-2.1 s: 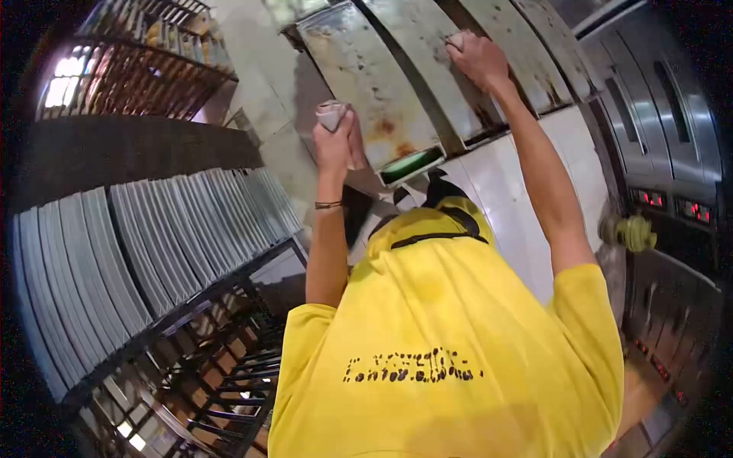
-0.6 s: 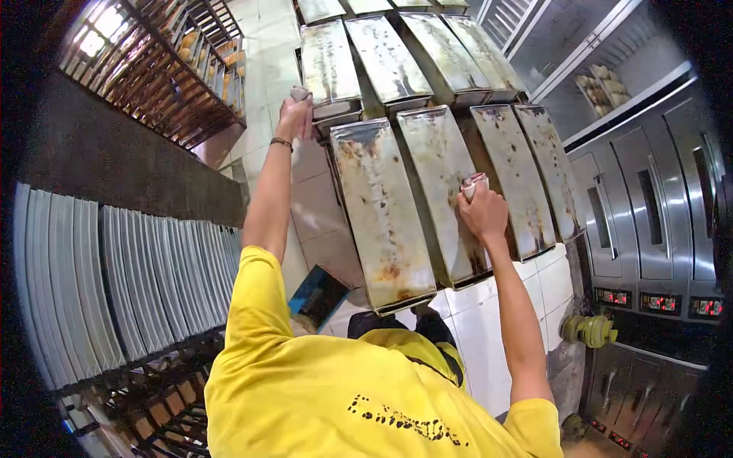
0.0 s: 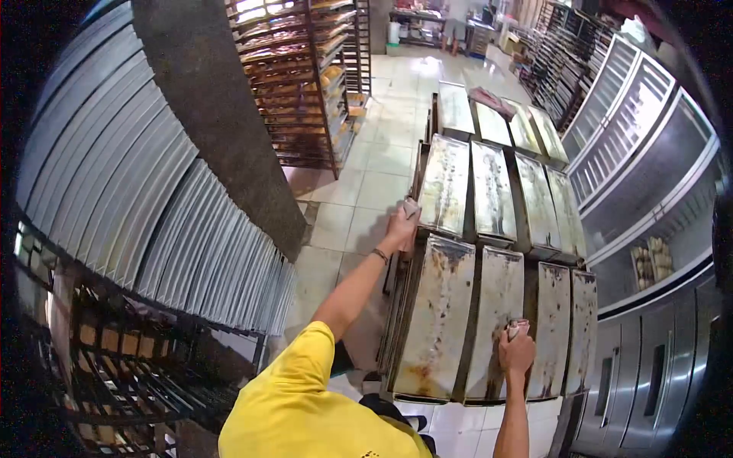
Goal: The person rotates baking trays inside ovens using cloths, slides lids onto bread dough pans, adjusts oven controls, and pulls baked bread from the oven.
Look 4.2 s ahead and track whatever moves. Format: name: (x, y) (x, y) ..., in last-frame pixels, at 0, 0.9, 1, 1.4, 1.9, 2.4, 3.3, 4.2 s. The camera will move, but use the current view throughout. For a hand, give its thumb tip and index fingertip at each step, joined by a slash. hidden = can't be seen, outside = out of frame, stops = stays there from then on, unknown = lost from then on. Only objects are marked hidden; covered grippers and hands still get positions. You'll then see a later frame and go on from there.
pink-grey folded cloth: (410, 218) (371, 429) (378, 443) outside outside outside outside hidden
pink-grey folded cloth: (517, 329) (518, 334) (517, 337) (518, 348) (530, 355) outside outside hidden
left hand: (419, 213)/(410, 208) (367, 442)/(354, 425) (382, 451)/(354, 443) outside outside outside unknown
right hand: (505, 333)/(520, 331) (504, 341)/(517, 332) (507, 343)/(517, 335) (507, 355)/(519, 340) (526, 360)/(524, 351) outside outside unknown

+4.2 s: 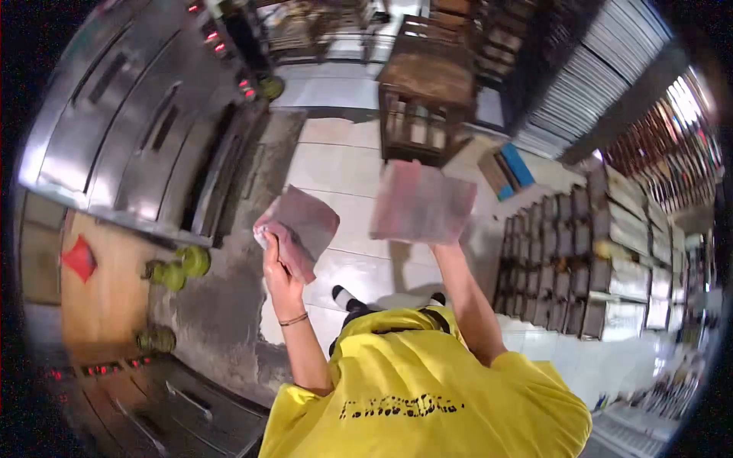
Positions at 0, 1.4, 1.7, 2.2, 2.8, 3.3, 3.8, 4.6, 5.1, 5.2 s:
pink-grey folded cloth: (299, 229) (206, 140) (187, 137) (171, 129) (294, 150) (322, 138) (250, 176) (339, 186) (253, 207) (205, 197)
pink-grey folded cloth: (423, 204) (282, 108) (244, 93) (203, 108) (233, 114) (270, 90) (243, 111) (243, 129) (163, 108) (147, 116)
left hand: (265, 240)/(278, 230) (195, 141)/(202, 143) (176, 140)/(183, 139) (165, 137)/(169, 136) (290, 146)/(291, 154) (315, 135)/(324, 139) (251, 170)/(251, 178) (331, 182)/(341, 188) (249, 201)/(254, 206) (205, 193)/(208, 196)
right hand: (447, 200)/(424, 169) (280, 110)/(279, 105) (244, 91)/(244, 94) (199, 102)/(201, 110) (228, 113)/(230, 116) (268, 97)/(269, 96) (244, 112)/(243, 115) (242, 131)/(241, 134) (158, 109)/(158, 112) (147, 117)/(147, 117)

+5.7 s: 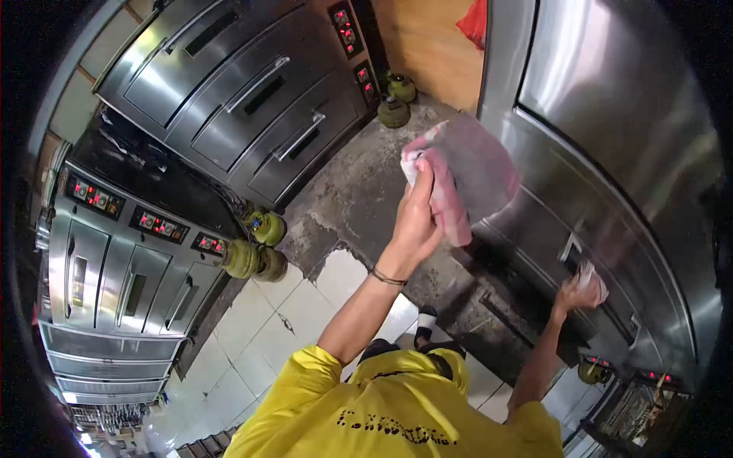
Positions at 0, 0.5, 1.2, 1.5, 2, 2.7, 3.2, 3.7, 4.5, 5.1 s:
pink-grey folded cloth: (462, 174) (348, 136) (254, 45) outside outside outside outside outside outside outside
pink-grey folded cloth: (590, 282) (536, 205) (365, 64) (370, 24) (377, 17) (363, 1) outside (367, 2) outside outside
left hand: (418, 167)/(443, 172) (333, 120)/(344, 118) (242, 44)/(244, 45) outside outside outside outside outside outside outside
right hand: (584, 269)/(591, 264) (536, 212)/(540, 202) (384, 52)/(380, 55) (381, 16)/(377, 20) (383, 13)/(380, 15) outside/(363, 1) outside (365, 0)/(361, 3) outside outside

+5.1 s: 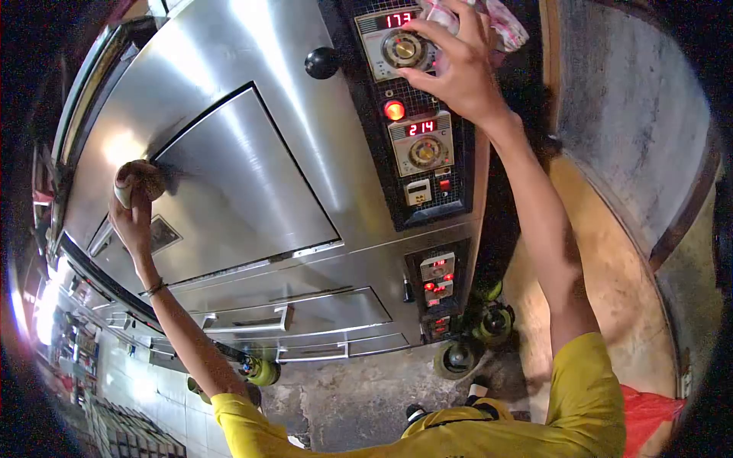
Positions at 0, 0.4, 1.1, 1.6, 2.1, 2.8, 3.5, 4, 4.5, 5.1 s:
pink-grey folded cloth: (140, 181) (141, 181) (140, 181) (141, 181) (141, 182) (143, 182) (140, 190) (150, 284) outside outside
pink-grey folded cloth: (495, 25) (496, 24) (499, 29) (500, 24) (499, 26) (508, 36) (506, 139) (438, 361) (345, 418) (251, 415)
left hand: (137, 186)/(130, 175) (138, 186)/(132, 174) (140, 185)/(133, 177) (140, 186)/(134, 174) (138, 184)/(132, 175) (141, 186)/(135, 176) (134, 207)/(130, 196) (142, 296)/(127, 279) outside outside
right hand: (405, 67)/(416, 27) (408, 68)/(417, 26) (411, 67)/(418, 28) (406, 67)/(420, 25) (408, 70)/(419, 26) (411, 70)/(421, 26) (510, 118)/(507, 95) (458, 337)/(441, 331) (360, 397)/(343, 396) (240, 395)/(237, 400)

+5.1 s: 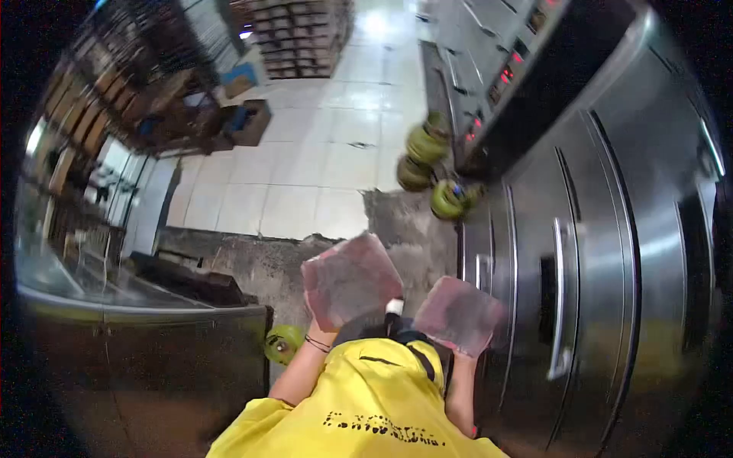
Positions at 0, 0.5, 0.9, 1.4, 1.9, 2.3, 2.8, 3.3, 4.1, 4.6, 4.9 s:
pink-grey folded cloth: (350, 282) (277, 195) (183, 108) (162, 122) (95, 163) (75, 237) (74, 239) (80, 248) stops
pink-grey folded cloth: (459, 315) (333, 156) (249, 111) (186, 95) (109, 123) (110, 141) (100, 164) (77, 201) (60, 236) stops
left hand: (309, 265)/(342, 245) (250, 194)/(262, 175) (169, 115)/(178, 102) (160, 117)/(162, 121) (88, 168)/(93, 167) (75, 232)/(74, 241) (76, 237)/(74, 244) (80, 251)/(80, 256) stops
right hand: (493, 312)/(481, 294) (351, 132)/(335, 134) (257, 87)/(251, 96) (182, 85)/(185, 90) (104, 122)/(105, 126) (106, 137)/(108, 140) (94, 162)/(98, 166) (74, 207)/(77, 210) (59, 241)/(59, 239) stops

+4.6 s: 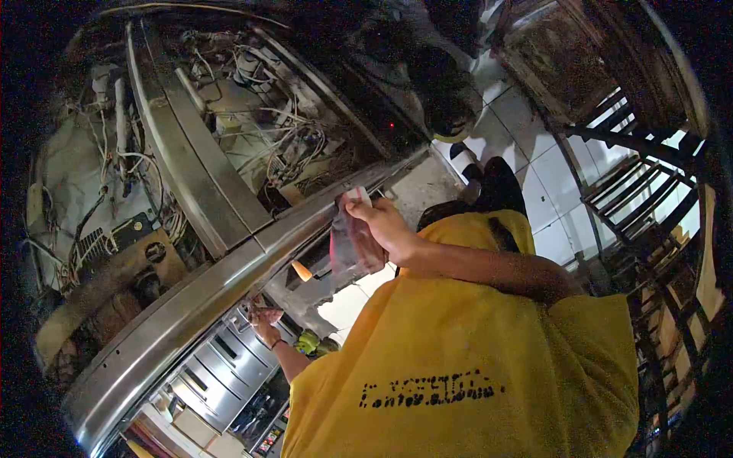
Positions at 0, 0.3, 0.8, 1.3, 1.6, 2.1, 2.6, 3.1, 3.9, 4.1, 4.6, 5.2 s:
pink-grey folded cloth: (354, 237) (353, 235) (420, 260) (430, 291) (407, 244) (390, 225) (415, 216) (413, 197) (415, 184) (416, 186) (418, 185) (424, 264)
left hand: (256, 308)/(257, 301) (258, 312)/(253, 308) (258, 316)/(253, 313) (269, 312)/(254, 317) (273, 309)/(260, 316) (262, 302)/(254, 310) (259, 304)/(252, 308) (262, 304)/(255, 307) (263, 303)/(257, 304) (263, 302)/(258, 303) (264, 301)/(259, 300) (270, 300)/(266, 298)
right hand: (350, 205)/(348, 218) (356, 204)/(353, 213) (432, 248)/(425, 243) (437, 284)/(433, 268) (415, 232)/(414, 222) (390, 215)/(390, 210) (413, 202)/(417, 197) (409, 188)/(412, 186) (417, 170)/(413, 171) (421, 179)/(417, 178) (413, 181)/(421, 173) (431, 256)/(427, 255)

